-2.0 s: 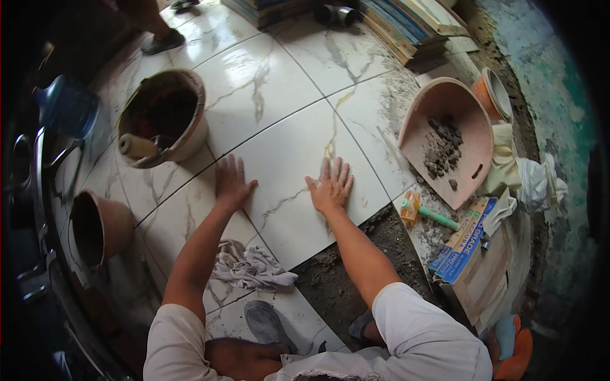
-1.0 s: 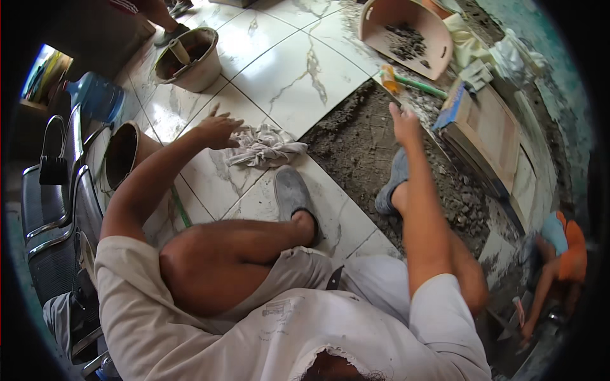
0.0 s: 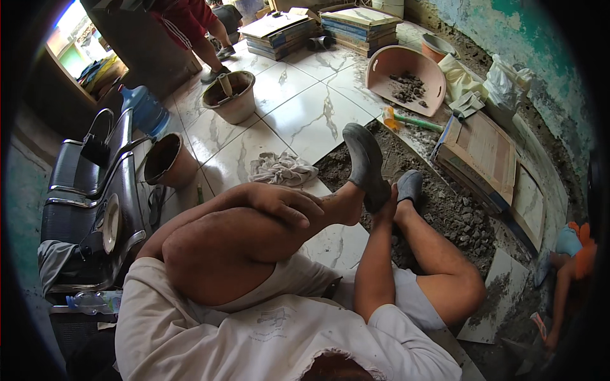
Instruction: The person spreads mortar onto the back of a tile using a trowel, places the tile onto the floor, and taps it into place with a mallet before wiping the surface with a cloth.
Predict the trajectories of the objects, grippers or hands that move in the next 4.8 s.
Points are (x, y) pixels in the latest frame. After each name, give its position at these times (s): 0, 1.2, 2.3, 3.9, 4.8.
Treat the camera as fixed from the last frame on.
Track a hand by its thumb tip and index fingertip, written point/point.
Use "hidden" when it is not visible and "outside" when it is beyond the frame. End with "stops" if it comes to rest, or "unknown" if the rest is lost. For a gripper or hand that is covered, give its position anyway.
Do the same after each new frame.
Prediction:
white cloth rag: (282, 170) (282, 170) (355, 190) (363, 178) (356, 174)
gray slip-on shoe: (365, 162) (251, 177) (216, 201) stops
left hand: (303, 227)/(321, 215) (258, 187)/(263, 165) (307, 154)/(318, 154) (308, 184)/(320, 197) (265, 190)/(283, 200)
right hand: (396, 183)/(382, 174) (265, 154)/(274, 138) (347, 190)/(358, 186) (359, 186)/(365, 175) (363, 193)/(368, 186)

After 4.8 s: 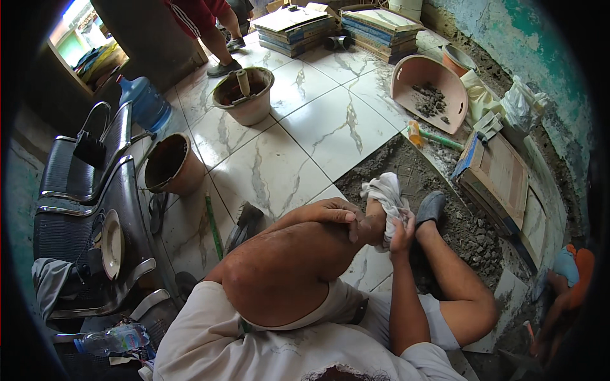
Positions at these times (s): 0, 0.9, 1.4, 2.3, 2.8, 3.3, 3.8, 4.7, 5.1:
white cloth rag: (386, 195) (406, 185) (423, 167) (429, 183) (412, 167) (416, 159) (420, 156) (345, 260) (345, 260)
gray slip-on shoe: (244, 225) (244, 225) (244, 225) (244, 225) (244, 225) (244, 225) (241, 233) (329, 133) (451, 148)
left hand: (325, 238)/(342, 246) (314, 252)/(333, 256) (321, 258)/(339, 263) (320, 263)/(338, 268) (345, 229)/(356, 242) (296, 210)/(286, 196) (259, 244)/(235, 224) (304, 113)/(330, 83) (375, 151)/(370, 77)
right hand: (394, 217)/(399, 209) (399, 199)/(394, 197) (430, 169)/(422, 160) (419, 187)/(416, 189) (424, 174)/(418, 171) (428, 138)/(428, 134) (427, 128)/(425, 124) (334, 132)/(338, 95) (420, 147)/(431, 142)

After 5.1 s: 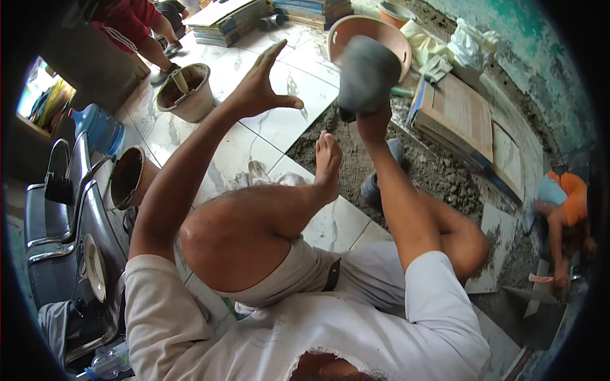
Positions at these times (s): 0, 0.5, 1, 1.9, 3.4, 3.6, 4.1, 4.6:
gray slip-on shoe: (366, 76) (330, 101) (300, 67) (312, 94) (329, 141) (327, 144) (328, 149) (336, 154)
left hand: (301, 106)/(282, 40) (344, 127)/(313, 72) (284, 61)/(261, 52) (309, 87)/(286, 73) (328, 190)/(334, 179) (328, 196)/(332, 184) unknown
right hand: (353, 94)/(364, 87) (329, 115)/(343, 91) (359, 79)/(408, 66) (298, 120)/(334, 83) (327, 157)/(333, 155) (331, 162)/(335, 161) (324, 188)/(331, 180) (320, 212)/(322, 206)

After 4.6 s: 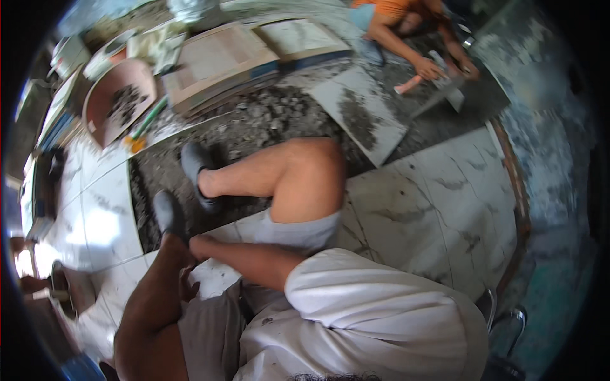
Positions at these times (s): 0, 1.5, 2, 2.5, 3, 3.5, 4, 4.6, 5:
white cloth rag: (212, 278) hidden (140, 302) (139, 309) (147, 299) (152, 300) (116, 298) stops
rubber mallet with green handle: (143, 129) (143, 129) (143, 129) (143, 129) (143, 129) (158, 128) (94, 167) (84, 196) (79, 195)
right hand: (205, 259)/(202, 253) (165, 189)/(170, 185) (162, 165)/(166, 154) (169, 155)/(166, 143) (157, 122)/(150, 113) (167, 118)/(160, 114) (98, 164)/(104, 159) (86, 190)/(93, 185) (82, 189)/(90, 184)

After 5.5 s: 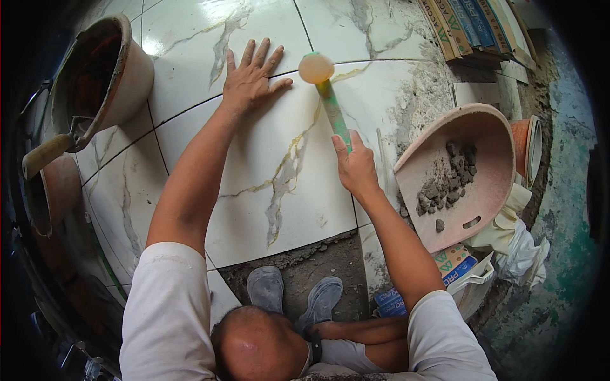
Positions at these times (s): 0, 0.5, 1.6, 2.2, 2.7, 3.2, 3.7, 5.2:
rubber mallet with green handle: (326, 93) (389, 81) (307, 211) (313, 196) (301, 204) (291, 197) (246, 167) (293, 186)
left hand: (290, 82)/(281, 47) (287, 100)/(266, 66) (279, 99)/(263, 67) (245, 126)/(211, 97) unknown
right hand: (337, 133)/(344, 137) (373, 141)/(366, 141) (333, 236)/(345, 222) (337, 229)/(351, 219) (328, 228)/(342, 220) (317, 231)/(332, 222) (267, 205)/(285, 201) (325, 228)/(338, 221)

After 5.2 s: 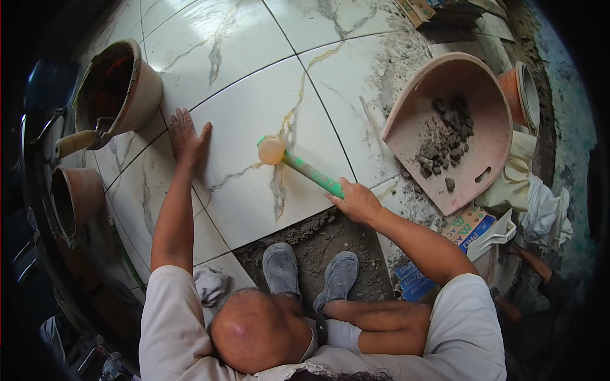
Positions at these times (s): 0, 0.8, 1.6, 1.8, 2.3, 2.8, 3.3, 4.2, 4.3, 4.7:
rubber mallet with green handle: (294, 163) (295, 203) (314, 166) (321, 164) (312, 155) (296, 190) (271, 191) (283, 167) (279, 166) (284, 163)
left hand: (209, 125)/(184, 109) (243, 111)/(217, 85) unknown
right hand: (328, 197)/(342, 191) (346, 222)/(355, 211) (349, 194)/(362, 185) (350, 193)/(363, 186) (341, 186)/(353, 181) (334, 208)/(344, 198) (321, 217)/(333, 204) (317, 200)/(331, 193) stops

